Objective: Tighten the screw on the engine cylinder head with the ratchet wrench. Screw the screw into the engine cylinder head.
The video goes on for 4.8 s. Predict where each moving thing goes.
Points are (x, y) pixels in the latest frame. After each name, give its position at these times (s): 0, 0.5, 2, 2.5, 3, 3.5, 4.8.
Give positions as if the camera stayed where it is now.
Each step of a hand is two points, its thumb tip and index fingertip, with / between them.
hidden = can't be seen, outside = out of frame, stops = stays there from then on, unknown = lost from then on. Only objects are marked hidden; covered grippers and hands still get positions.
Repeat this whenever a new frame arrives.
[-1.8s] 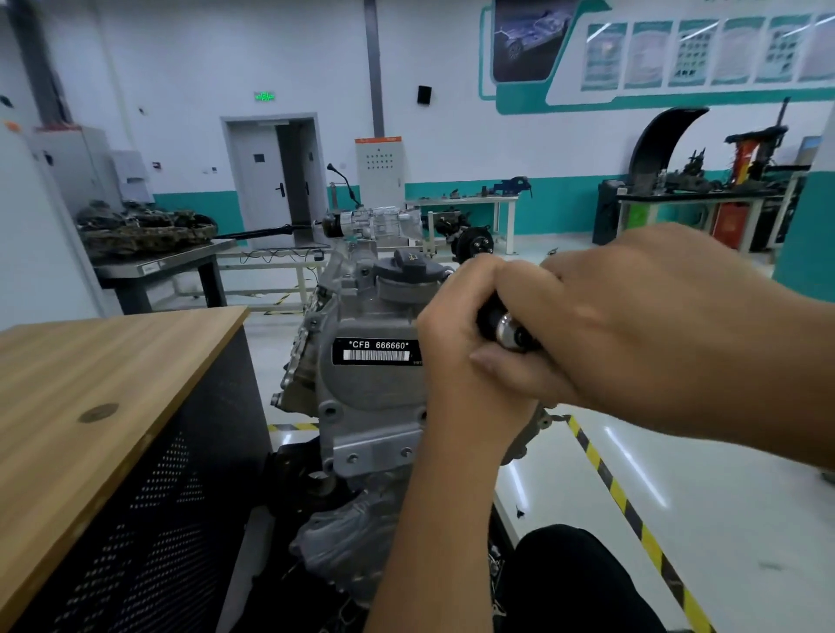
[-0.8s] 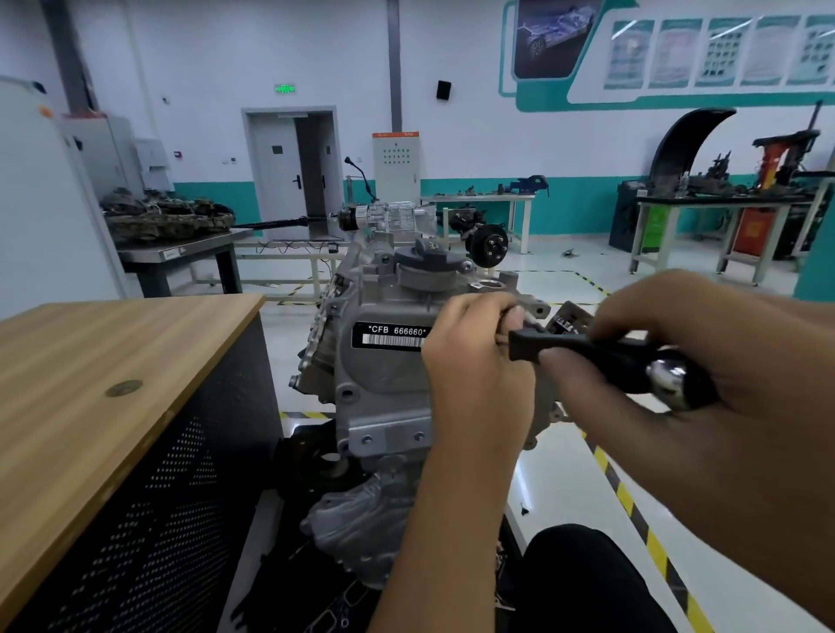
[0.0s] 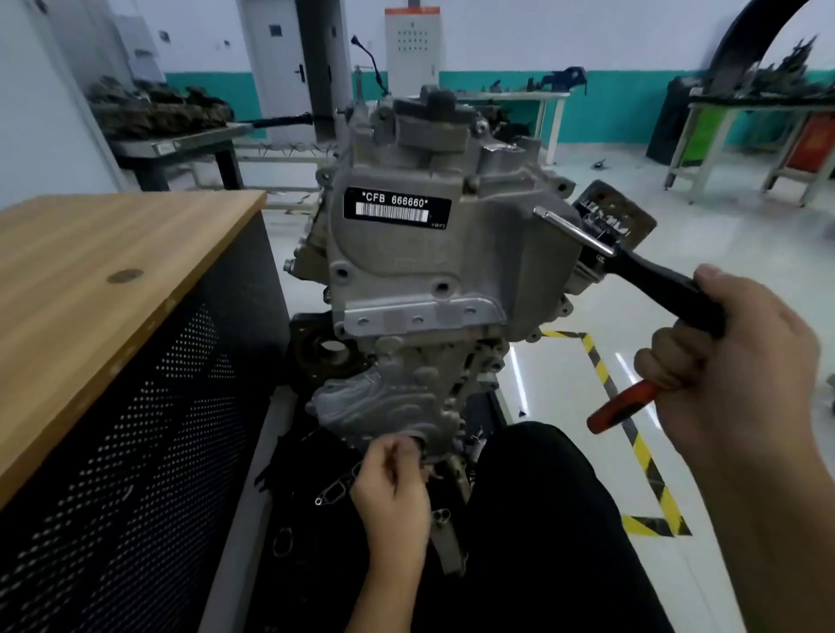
red-handled ratchet wrench with black extension: (685, 307) (572, 435) hidden hidden (429, 509) (518, 603) hidden
small metal screw: hidden hidden hidden hidden (354, 486) (296, 511) hidden
left hand: (402, 444)/(415, 449) (368, 478)/(373, 476) (343, 622)/(343, 610) (368, 604)/(364, 602) (351, 483)/(359, 483) (297, 507)/(313, 497) outside
right hand: (693, 279)/(729, 326) (553, 400)/(596, 427) unknown

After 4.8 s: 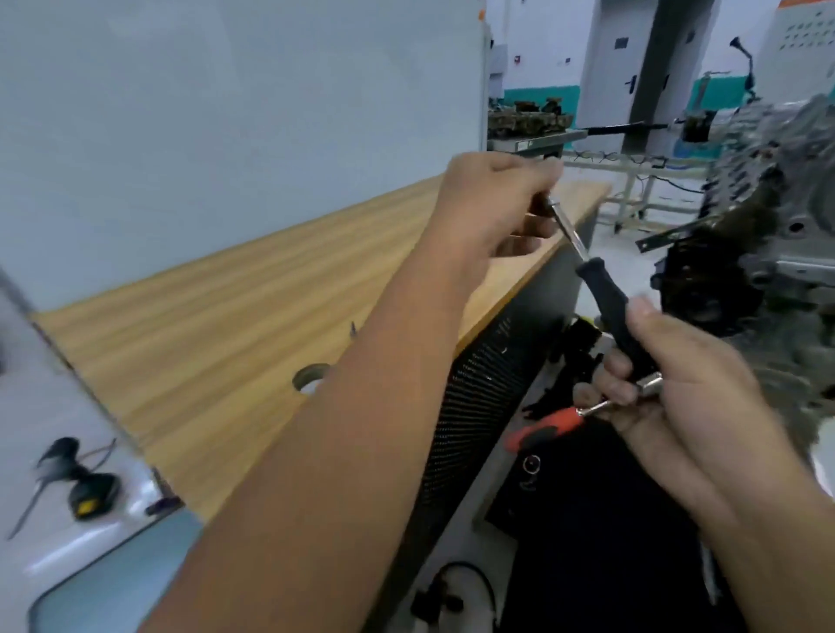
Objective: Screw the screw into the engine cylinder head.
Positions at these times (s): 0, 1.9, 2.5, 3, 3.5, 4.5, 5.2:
red-handled ratchet wrench with black extension: (629, 346) (489, 260) stops
left hand: (550, 167)/(549, 186) (659, 281)/(652, 279) outside (741, 113)/(761, 134) (759, 115)/(788, 129) outside outside

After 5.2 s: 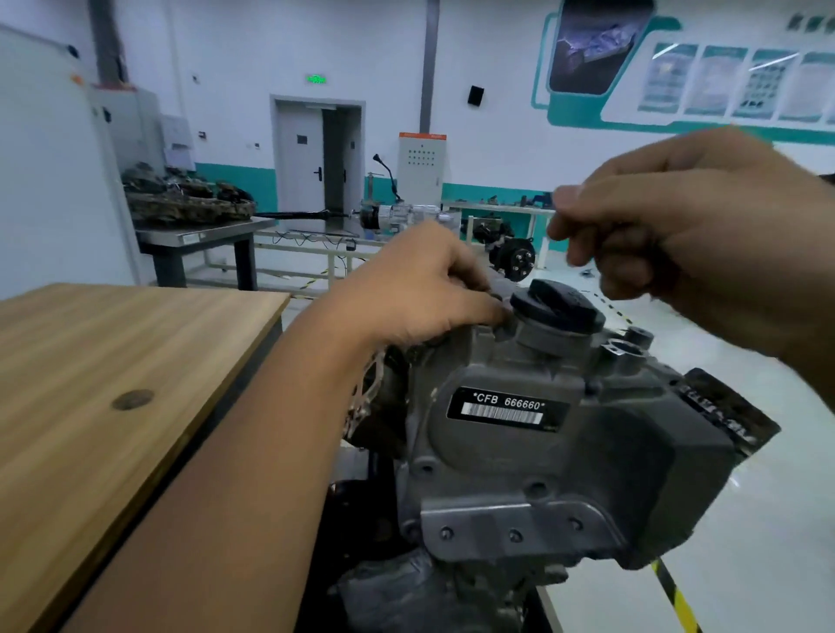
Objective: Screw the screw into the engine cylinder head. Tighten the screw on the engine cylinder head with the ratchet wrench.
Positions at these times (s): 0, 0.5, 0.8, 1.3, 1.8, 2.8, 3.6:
small metal screw: (478, 315) (488, 335) hidden hidden hidden hidden (496, 299)
left hand: (503, 312)/(495, 310) (153, 261)/(150, 286) outside outside outside (518, 331)/(529, 350) (500, 290)/(507, 288)
right hand: (548, 197)/(555, 238) outside outside outside outside unknown

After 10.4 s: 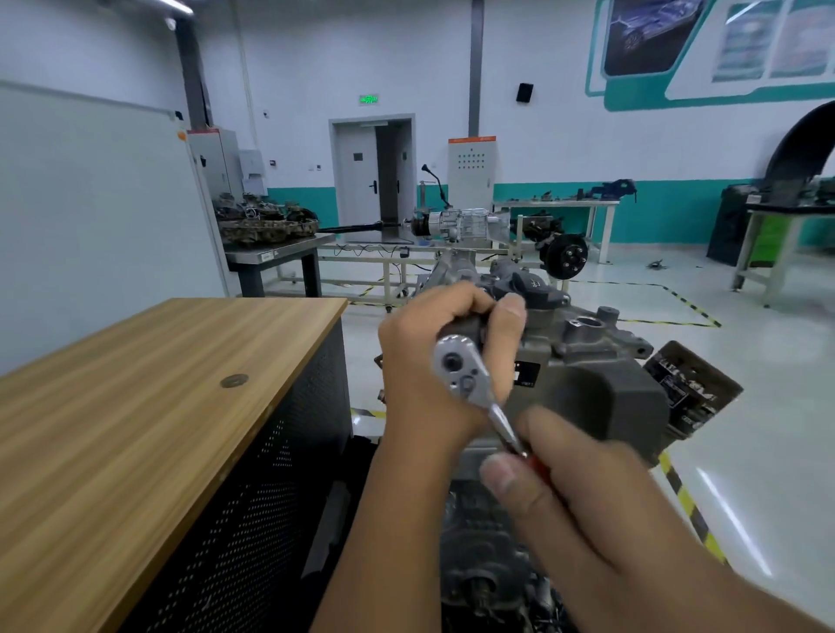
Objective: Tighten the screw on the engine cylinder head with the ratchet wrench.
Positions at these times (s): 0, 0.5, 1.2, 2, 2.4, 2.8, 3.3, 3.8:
red-handled ratchet wrench with black extension: (478, 389) (462, 418) (476, 399) (491, 357) (479, 375) (469, 393) (456, 412) (489, 388)
left hand: (514, 294)/(504, 332) (509, 302)/(485, 340) (506, 298)/(485, 343) (504, 317)/(507, 305) unknown
right hand: (461, 511)/(498, 521) (467, 513)/(484, 474) (561, 471)/(538, 448) (518, 409)/(543, 432) unknown

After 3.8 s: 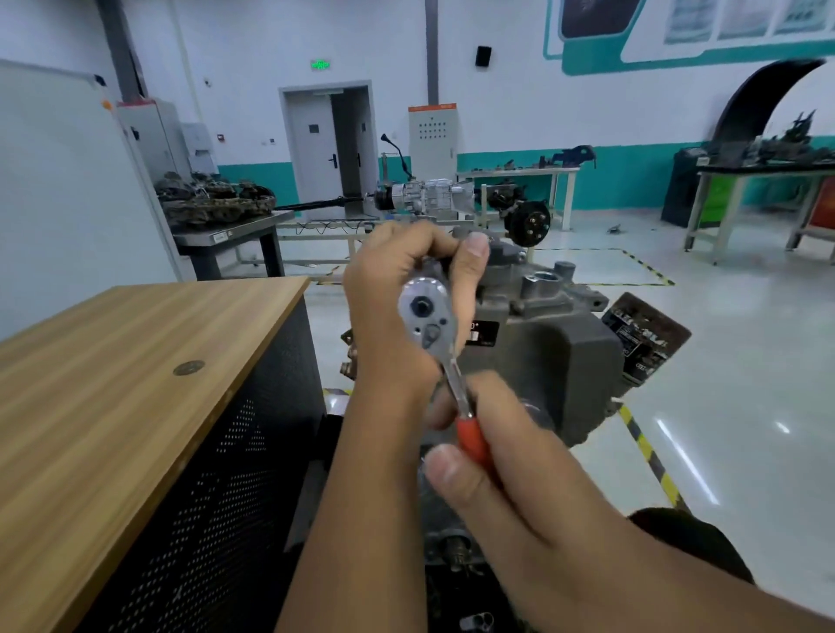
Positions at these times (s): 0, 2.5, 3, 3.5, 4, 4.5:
red-handled ratchet wrench with black extension: (440, 345) (460, 341) (410, 356) (415, 383) (420, 362) (423, 366)
left hand: (480, 232)/(466, 266) (473, 256)/(467, 294) unknown
right hand: (424, 452)/(434, 455) (544, 307)/(537, 324) (454, 392)/(438, 390) (496, 433)/(495, 455) (502, 424)/(518, 444) (501, 451)/(524, 450)

